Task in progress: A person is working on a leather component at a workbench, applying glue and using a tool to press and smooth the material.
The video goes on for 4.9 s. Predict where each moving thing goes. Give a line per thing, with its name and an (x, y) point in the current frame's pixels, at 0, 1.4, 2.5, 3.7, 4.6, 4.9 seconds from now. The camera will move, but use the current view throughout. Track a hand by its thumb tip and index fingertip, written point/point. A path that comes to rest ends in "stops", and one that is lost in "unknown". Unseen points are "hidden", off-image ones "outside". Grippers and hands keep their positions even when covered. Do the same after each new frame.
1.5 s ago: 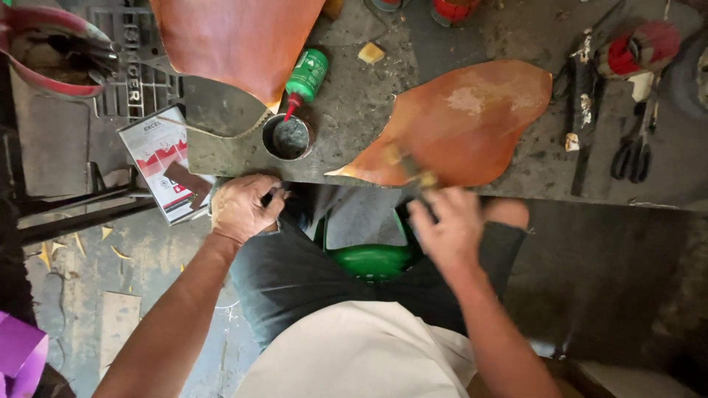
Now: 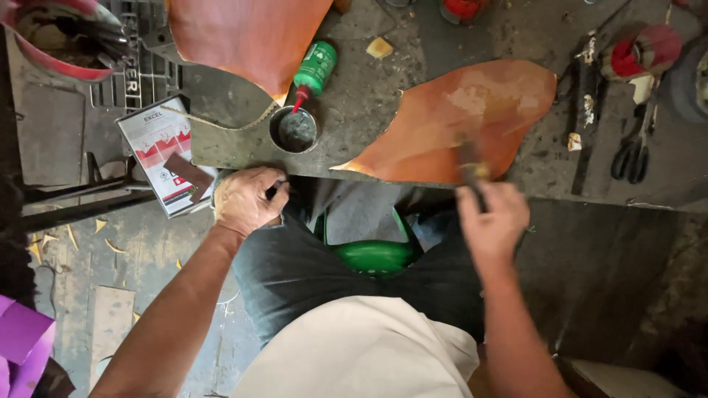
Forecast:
black-handled glue brush: (472, 175) (503, 187) (536, 176) (449, 216) (391, 207) (502, 205)
right hand: (462, 190)/(474, 190) (496, 209)/(511, 203) (527, 196)/(543, 192) (445, 234)/(455, 229) (390, 232)/(400, 223) (490, 223)/(504, 223)

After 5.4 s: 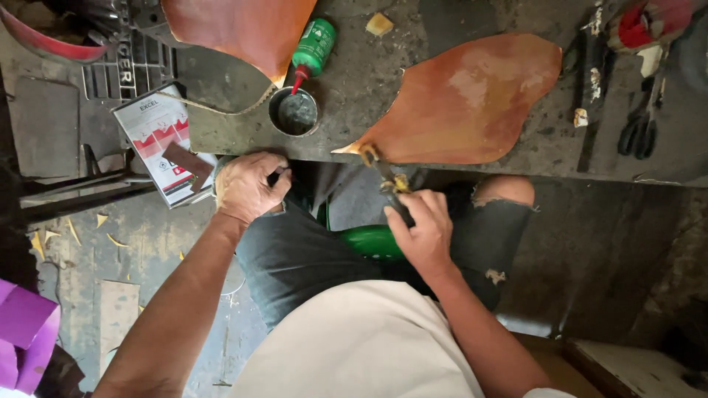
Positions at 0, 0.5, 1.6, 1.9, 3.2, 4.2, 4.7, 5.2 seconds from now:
black-handled glue brush: (389, 185) (491, 179) (419, 188) (481, 185) (457, 116) (391, 178) (519, 136) (465, 174)
right hand: (386, 209)/(398, 201) (479, 197)/(491, 199) (417, 211)/(428, 206) (467, 207)/(481, 206) (450, 140)/(466, 134) (397, 201)/(407, 190) (505, 155)/(522, 154) (455, 192)/(466, 189)

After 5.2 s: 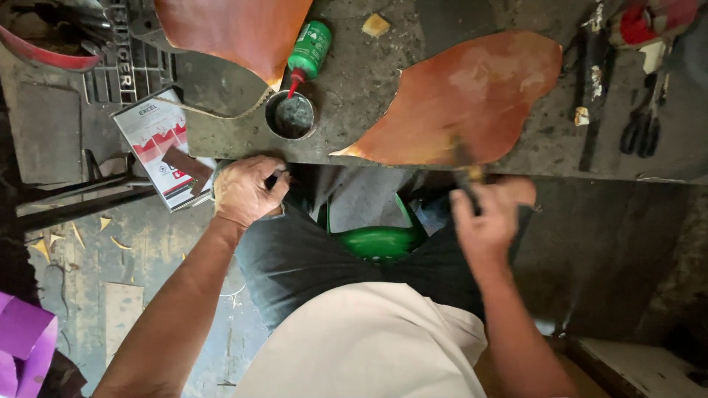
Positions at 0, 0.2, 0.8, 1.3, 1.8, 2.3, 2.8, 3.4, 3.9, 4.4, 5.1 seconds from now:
black-handled glue brush: (466, 175) (508, 173) (448, 193) (478, 177) (542, 143) (561, 117) (507, 114) (552, 80) (473, 86) (436, 108) (571, 83)
right hand: (456, 193)/(466, 190) (494, 193)/(508, 193) (443, 215)/(456, 210) (469, 196)/(484, 191) (533, 164)/(549, 159) (545, 139)/(563, 139) (501, 138)/(515, 137) (540, 100)/(559, 95) (467, 112)/(484, 105) (433, 135)/(448, 127) (558, 105)/(580, 99)

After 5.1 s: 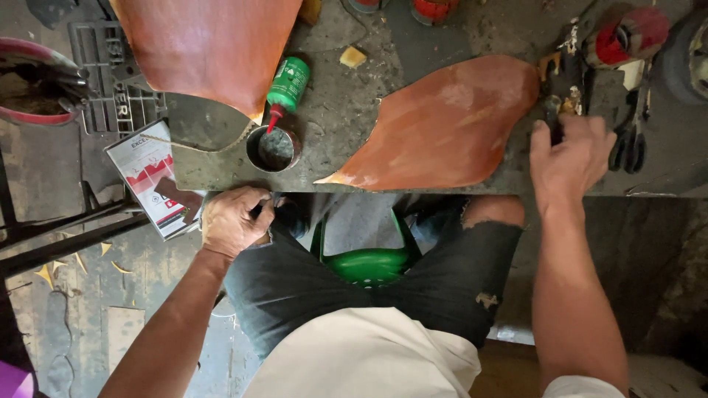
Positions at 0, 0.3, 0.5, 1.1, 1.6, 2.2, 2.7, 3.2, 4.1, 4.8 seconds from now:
black-handled glue brush: (552, 103) (509, 112) (533, 104) (472, 105) (396, 155) (517, 113) (390, 165) (535, 121) (553, 108) (540, 132)
right hand: (540, 124)/(562, 118) (503, 134)/(520, 126) (523, 126)/(538, 122) (464, 130)/(481, 125) (399, 179)/(412, 170) (508, 134)/(528, 127) (393, 191)/(404, 180) (530, 144)/(547, 136) (544, 134)/(565, 121) (528, 160)/(546, 159)

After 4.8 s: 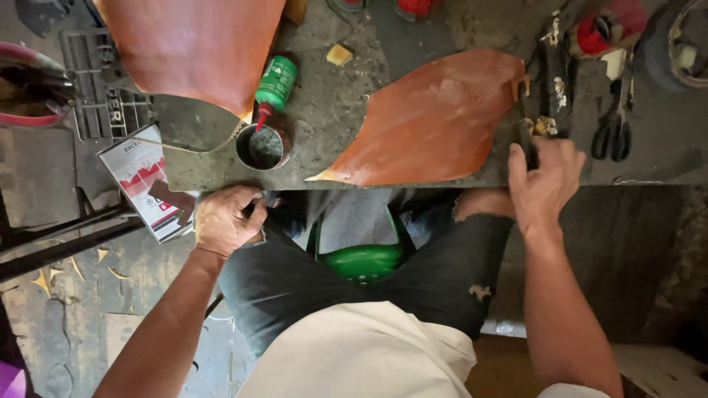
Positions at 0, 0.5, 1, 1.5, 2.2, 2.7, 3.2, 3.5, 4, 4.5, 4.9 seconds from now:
black-handled glue brush: (525, 124) (417, 167) (412, 150) (419, 146) (546, 98) (432, 151) (399, 166) (412, 152) (379, 194) (454, 146) (391, 168)
right hand: (515, 151)/(533, 150) (411, 189)/(423, 183) (410, 172)/(424, 167) (414, 168)/(428, 164) (533, 122)/(556, 114) (428, 175)/(443, 168) (400, 188)/(412, 181) (411, 174)/(426, 166) (383, 217)/(391, 207) (448, 168)/(463, 164) (393, 192)/(405, 186)

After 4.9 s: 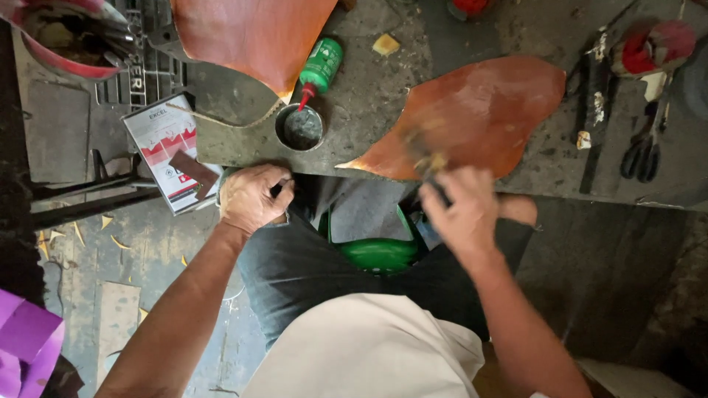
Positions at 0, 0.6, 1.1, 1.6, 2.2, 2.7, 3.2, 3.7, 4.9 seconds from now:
black-handled glue brush: (425, 164) (410, 183) (537, 150) (520, 198) (524, 201) (526, 193) (442, 213) (405, 204) (487, 180)
right hand: (424, 188)/(437, 183) (411, 206)/(423, 196) (527, 169)/(542, 168) (522, 218)/(530, 211) (517, 224)/(533, 219) (515, 216)/(532, 211) (435, 234)/(448, 229) (403, 227)/(414, 220) (483, 200)/(496, 197)

